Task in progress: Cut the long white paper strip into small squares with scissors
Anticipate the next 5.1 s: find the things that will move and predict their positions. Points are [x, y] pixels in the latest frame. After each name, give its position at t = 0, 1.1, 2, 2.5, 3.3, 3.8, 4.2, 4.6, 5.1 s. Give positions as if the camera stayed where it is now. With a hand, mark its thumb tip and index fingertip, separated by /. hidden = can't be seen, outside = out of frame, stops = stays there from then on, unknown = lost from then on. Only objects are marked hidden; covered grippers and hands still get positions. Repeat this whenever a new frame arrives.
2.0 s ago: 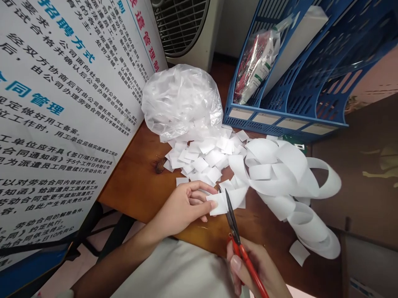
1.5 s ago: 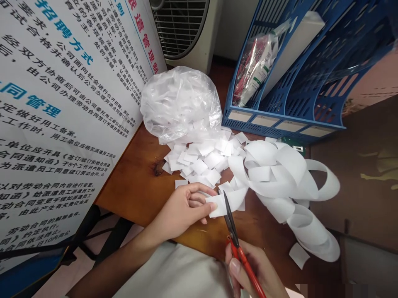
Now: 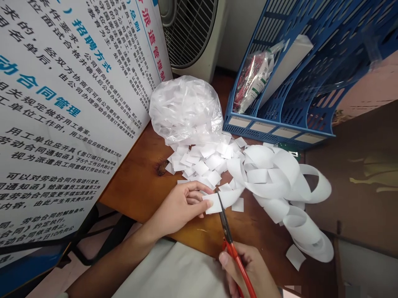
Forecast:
red-handled scissors: [229, 242] [272, 234] [305, 214] [293, 220] [296, 225] [299, 229] [297, 227] [294, 224] [284, 255]
long white paper strip: [279, 187] [295, 190] [281, 189] [280, 187] [282, 187] [281, 187] stops
small white paper square: [212, 204] [245, 210] [239, 222] [238, 207] [239, 206] [240, 206] [239, 205] [240, 205] [221, 198]
left hand: [214, 201]/[212, 196] [243, 211]/[247, 214] [239, 223]/[235, 222] [243, 211]/[240, 194] [241, 207]/[241, 202] [243, 207]/[244, 199] [241, 206]/[244, 199] [241, 204]/[243, 201] [224, 197]/[224, 194]
right hand: [215, 248]/[224, 271] [249, 227]/[250, 235] [257, 208]/[275, 225] [246, 211]/[261, 224] [248, 215]/[263, 226] [247, 219]/[263, 229] [249, 216]/[261, 226] [248, 213]/[260, 223] [249, 279]/[257, 250]

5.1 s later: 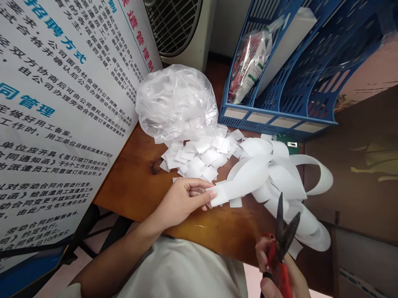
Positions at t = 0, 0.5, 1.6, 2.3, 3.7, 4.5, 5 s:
red-handled scissors: [281, 248] hidden [239, 237] [238, 237] [266, 239] [279, 233] [287, 240]
long white paper strip: [277, 180] [275, 178] hidden [276, 179] [285, 183] stops
small white paper square: [217, 195] [215, 201] hidden [214, 200] [199, 178] [197, 163] [247, 237]

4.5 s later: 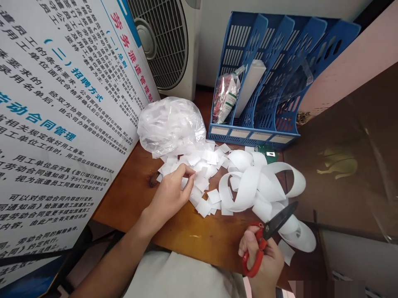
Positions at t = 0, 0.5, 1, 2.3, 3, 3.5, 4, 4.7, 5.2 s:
red-handled scissors: [266, 234] [273, 240] hidden [264, 202] [265, 204] [255, 230] [233, 240] [229, 233] [229, 232]
long white paper strip: [266, 187] [266, 187] [266, 187] [258, 179] [255, 178] [258, 182] stops
small white paper square: [188, 173] [231, 234] [238, 208] [219, 193] [220, 195] [207, 189] [207, 194] stops
left hand: [194, 176]/[196, 178] [224, 228]/[230, 231] [231, 209]/[236, 211] [220, 194]/[217, 183] [220, 196]/[221, 193] [209, 191]/[210, 187] [209, 195]/[208, 193] [207, 195]/[209, 192] [207, 195]/[210, 190]

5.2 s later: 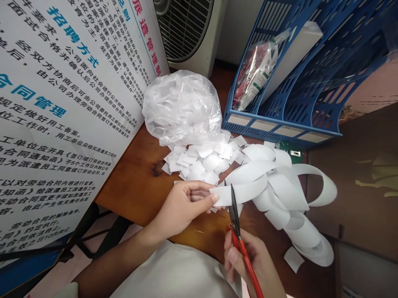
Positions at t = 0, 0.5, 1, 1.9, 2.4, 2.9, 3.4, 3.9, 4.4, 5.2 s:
red-handled scissors: [239, 237] [237, 237] [235, 237] [297, 249] [296, 242] [289, 228] [322, 215] [285, 215] [279, 212] [283, 217]
long white paper strip: [281, 187] [280, 187] [280, 187] [289, 190] [289, 190] [287, 194] [282, 184] [282, 187] stops
small white paper square: [221, 196] [219, 196] [217, 196] [247, 236] [252, 216] [251, 225] [228, 222] [234, 206] stops
left hand: [221, 196]/[223, 190] [220, 197]/[223, 189] [219, 198]/[219, 193] [244, 234]/[246, 236] [249, 217]/[251, 216] [250, 229]/[253, 227] [229, 221]/[226, 219] [239, 208]/[236, 201] stops
right hand: [225, 245]/[226, 252] [221, 245]/[225, 256] [220, 242]/[227, 257] [267, 235]/[266, 251] [269, 230]/[266, 241] [269, 220]/[262, 222] [272, 201]/[277, 215] [244, 208]/[251, 213] [248, 207]/[251, 210] [243, 214]/[249, 208]

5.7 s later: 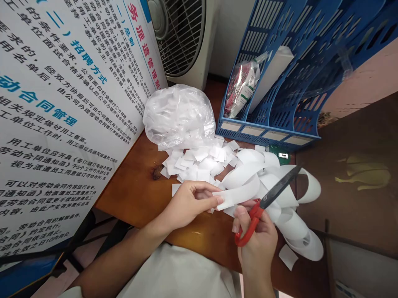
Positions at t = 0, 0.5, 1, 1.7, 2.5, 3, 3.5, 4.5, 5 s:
red-handled scissors: [261, 207] [250, 227] [240, 245] [235, 235] [231, 232] [231, 232] [230, 231] [267, 236] [246, 250]
long white paper strip: [269, 184] [268, 186] [268, 183] [267, 184] [267, 184] [268, 183] [268, 183] [288, 195] [304, 201]
small white paper square: [223, 199] [215, 198] [216, 201] [215, 201] [214, 201] [212, 200] [210, 197] [222, 197] [246, 175]
left hand: [226, 199]/[225, 196] [218, 199]/[217, 195] [217, 202]/[216, 198] [216, 201]/[215, 198] [216, 201]/[215, 198] [214, 200]/[214, 198] [214, 196]/[212, 194] [224, 198]/[227, 198] [257, 177]/[250, 178]

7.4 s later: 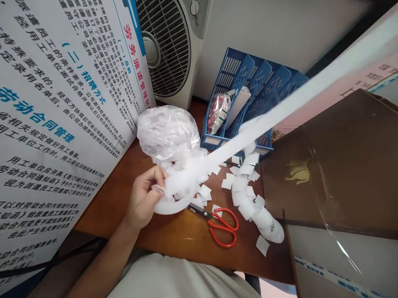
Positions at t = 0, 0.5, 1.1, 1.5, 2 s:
long white paper strip: [255, 131] [261, 112] [242, 152] [247, 172] [258, 183]
small white paper square: [158, 190] [157, 182] [174, 189] [197, 220] [213, 225]
left hand: [167, 189]/[160, 191] [161, 181]/[156, 186] [180, 189]/[175, 190] [199, 225]/[200, 220] [209, 228]/[210, 222]

